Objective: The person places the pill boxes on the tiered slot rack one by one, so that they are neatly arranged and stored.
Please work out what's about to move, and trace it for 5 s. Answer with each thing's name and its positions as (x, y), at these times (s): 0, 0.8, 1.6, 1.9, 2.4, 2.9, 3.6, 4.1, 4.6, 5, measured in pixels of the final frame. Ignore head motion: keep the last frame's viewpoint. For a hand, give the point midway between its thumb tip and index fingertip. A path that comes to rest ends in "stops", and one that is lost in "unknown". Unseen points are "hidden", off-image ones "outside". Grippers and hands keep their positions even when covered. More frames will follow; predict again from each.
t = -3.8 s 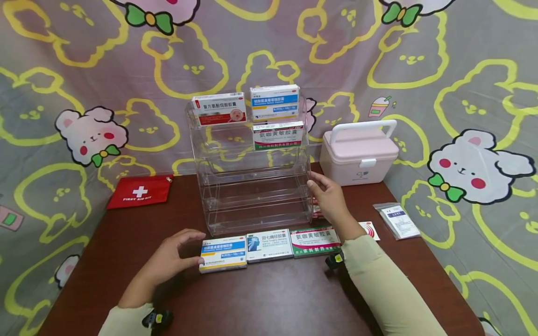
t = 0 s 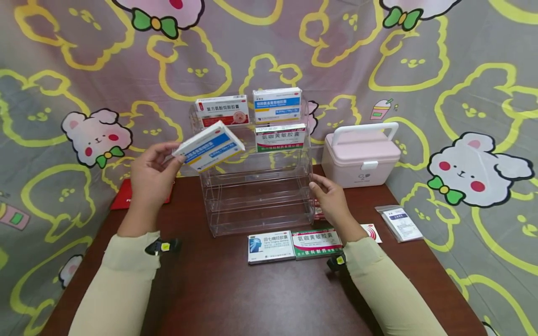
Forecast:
white, blue and yellow pill box: (209, 147) (220, 118) (227, 138) stops
left hand: (182, 150) (197, 123) (206, 128) (207, 128) (208, 130) (193, 147) (206, 184) stops
right hand: (310, 179) (311, 179) (311, 178) (310, 179) (310, 179) (310, 179) (311, 179) (311, 179) (324, 179) (351, 196)

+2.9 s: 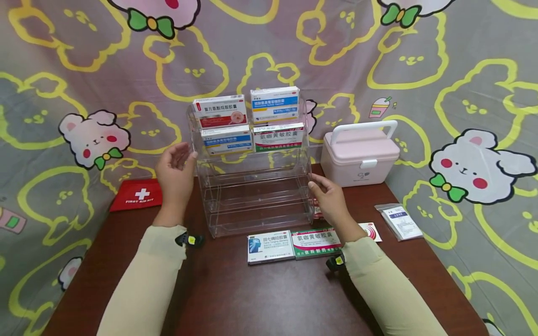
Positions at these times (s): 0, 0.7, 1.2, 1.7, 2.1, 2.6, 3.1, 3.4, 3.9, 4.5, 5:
red-orange pill box: (319, 210) (319, 210) (319, 210) (319, 210) (319, 210) (319, 210) (325, 209) (326, 206) (330, 202) (335, 174) (286, 165)
left hand: (190, 148) (204, 185) stops
right hand: (309, 178) (310, 179) (310, 178) (323, 178) (350, 195) (344, 202) (338, 206) (342, 205) (354, 197) (364, 174) (313, 158)

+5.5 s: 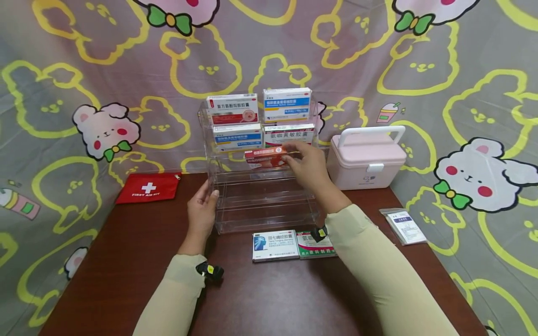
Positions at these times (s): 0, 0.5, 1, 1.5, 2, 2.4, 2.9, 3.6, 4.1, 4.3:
red-orange pill box: (266, 157) (251, 162) (241, 166) (235, 168) stops
right hand: (283, 151) (262, 153) (254, 155) (249, 157) (250, 160) (252, 159) (299, 179) (361, 223) (366, 235) (366, 234)

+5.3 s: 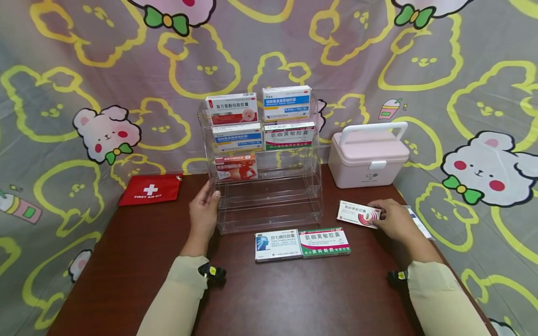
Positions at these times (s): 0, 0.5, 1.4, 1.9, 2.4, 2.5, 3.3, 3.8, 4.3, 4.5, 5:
white pill box with red arcs: (359, 215) (360, 204) (299, 157) (284, 156) (281, 163) stops
right hand: (370, 214) (376, 203) (321, 152) (299, 146) (296, 153) (296, 154) (296, 157) (328, 187) (342, 232) (340, 235) (338, 240)

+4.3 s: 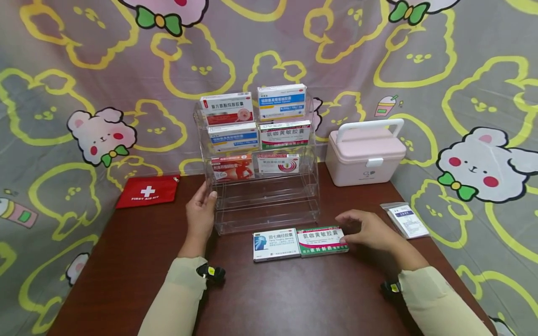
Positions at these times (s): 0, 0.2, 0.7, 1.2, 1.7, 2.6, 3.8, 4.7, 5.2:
green, white and magenta pill box: (322, 241) (322, 241) (322, 240) (323, 237) (327, 234) (298, 199) (245, 191) stops
right hand: (339, 230) (337, 233) (335, 238) (337, 236) (343, 228) (320, 196) (262, 184) (257, 185) (272, 194)

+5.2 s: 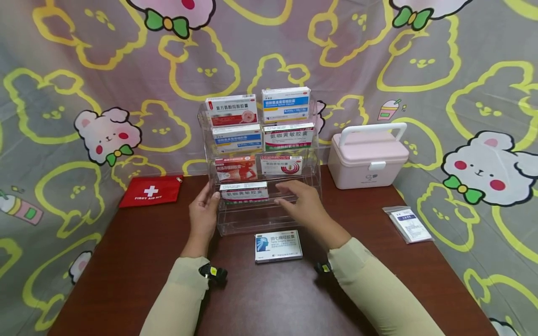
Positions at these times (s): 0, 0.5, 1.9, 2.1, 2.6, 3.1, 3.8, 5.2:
white pill box with blue head picture: (278, 246) (278, 246) (279, 246) (279, 246) (281, 249) (283, 251) (293, 201) (291, 185)
right hand: (275, 195) (298, 236) (296, 244) (295, 244) (297, 248) (299, 243) (313, 195) (308, 177)

